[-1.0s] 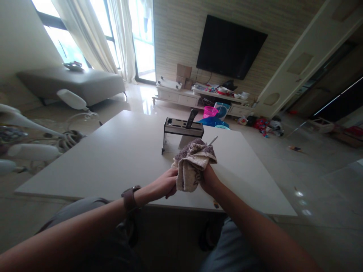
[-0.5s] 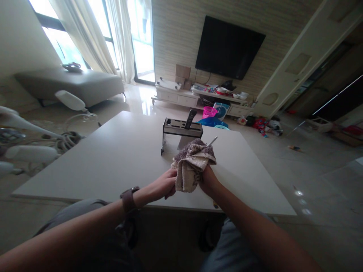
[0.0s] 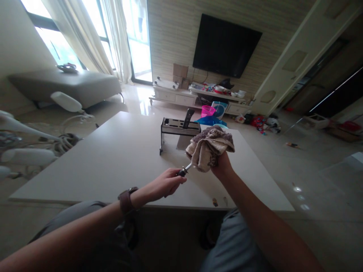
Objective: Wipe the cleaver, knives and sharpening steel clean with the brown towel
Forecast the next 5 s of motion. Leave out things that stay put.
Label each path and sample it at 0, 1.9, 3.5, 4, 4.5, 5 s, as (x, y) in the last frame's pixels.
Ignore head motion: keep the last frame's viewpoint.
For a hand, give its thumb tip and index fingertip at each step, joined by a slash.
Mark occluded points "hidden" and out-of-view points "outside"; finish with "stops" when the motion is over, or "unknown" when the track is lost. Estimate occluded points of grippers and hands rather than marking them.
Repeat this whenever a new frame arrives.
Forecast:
brown patterned towel: (209, 146) (219, 143) (193, 161) stops
black-handled sharpening steel: (188, 167) (195, 165) (210, 139) stops
left hand: (188, 179)/(182, 182) (189, 184)/(183, 185) (186, 188)/(183, 181) (185, 191)/(183, 183) stops
right hand: (212, 140)/(208, 139) (223, 136)/(217, 135) (193, 157)/(191, 155) (190, 158)/(189, 153) (188, 161)/(189, 157) (188, 162)/(189, 157)

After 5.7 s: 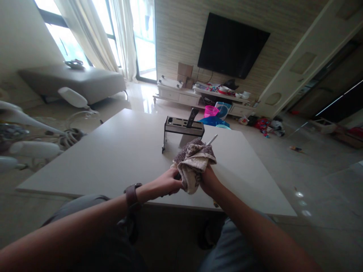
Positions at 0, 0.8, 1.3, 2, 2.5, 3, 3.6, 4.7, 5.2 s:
brown patterned towel: (194, 162) (193, 162) (206, 150) (214, 148) (199, 157) (231, 142) (196, 160) stops
black-handled sharpening steel: (210, 142) (210, 142) (185, 172) (193, 168) (219, 139) (200, 165) (213, 141) stops
left hand: (186, 188)/(187, 180) (186, 187)/(186, 180) (193, 187)/(185, 182) (195, 188)/(185, 184) (193, 189)/(190, 182) (195, 192)/(185, 187) (189, 188)/(188, 181) stops
right hand: (191, 161)/(191, 156) (190, 161)/(191, 155) (207, 146)/(206, 143) (214, 145)/(212, 142) (199, 154)/(200, 150) (233, 135)/(227, 132) (193, 160)/(194, 156) stops

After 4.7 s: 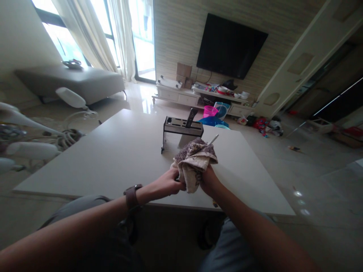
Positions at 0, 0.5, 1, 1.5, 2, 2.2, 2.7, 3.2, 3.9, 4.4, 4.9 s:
brown patterned towel: (195, 160) (194, 161) (193, 162) (193, 161) (193, 163) (194, 162) (193, 162) (193, 162) (193, 162) (198, 156) (219, 146)
black-handled sharpening steel: (213, 141) (211, 142) (210, 142) (210, 142) (209, 143) (209, 143) (208, 143) (208, 144) (209, 144) (215, 139) (195, 166)
right hand: (192, 160)/(191, 155) (191, 160)/(192, 155) (190, 161)/(190, 155) (190, 160)/(190, 154) (190, 161)/(189, 156) (190, 161)/(189, 156) (190, 160)/(190, 156) (189, 161)/(189, 156) (189, 161)/(189, 156) (198, 152)/(197, 149) (223, 137)/(217, 138)

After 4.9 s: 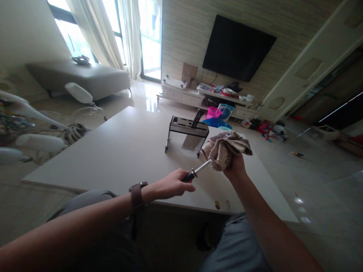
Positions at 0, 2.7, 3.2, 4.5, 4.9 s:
brown patterned towel: (225, 148) (204, 158) (225, 147) hidden (208, 157)
black-handled sharpening steel: (201, 167) (226, 140) (199, 165) (226, 140) (230, 139)
left hand: (197, 190)/(188, 186) (196, 186)/(197, 177) (194, 185)/(186, 183) (196, 186)/(191, 181) (194, 185)/(190, 183)
right hand: (230, 140)/(224, 140) (203, 154)/(206, 146) (228, 141)/(227, 139) unknown

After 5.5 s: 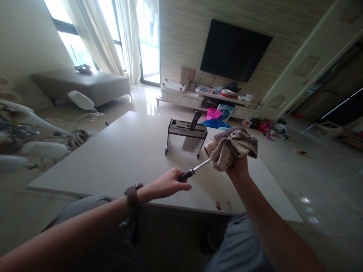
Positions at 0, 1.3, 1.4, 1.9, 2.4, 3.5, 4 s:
brown patterned towel: (231, 146) (218, 154) (215, 155) (203, 162) (202, 162) (213, 153) (233, 146)
black-handled sharpening steel: (201, 165) (195, 169) (190, 172) (223, 145) (221, 146) (189, 173) (200, 164)
left hand: (193, 189)/(181, 187) (193, 186)/(182, 186) (193, 186)/(182, 186) (194, 186)/(187, 188) (193, 185)/(188, 186) (194, 185)/(186, 185) (193, 175)/(189, 180)
right hand: (234, 140)/(229, 138) (219, 149)/(217, 147) (216, 150)/(214, 148) (203, 156)/(202, 153) (202, 157)/(201, 154) (217, 147)/(214, 146) (239, 138)/(234, 136)

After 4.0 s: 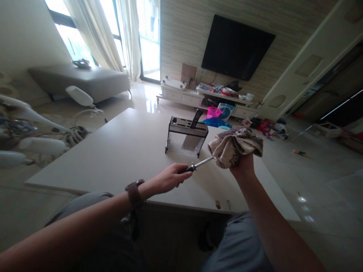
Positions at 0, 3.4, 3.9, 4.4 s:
brown patterned towel: (235, 145) (199, 161) stops
black-handled sharpening steel: (201, 162) (219, 144) stops
right hand: (241, 137)/(236, 134) (196, 158)/(196, 154) unknown

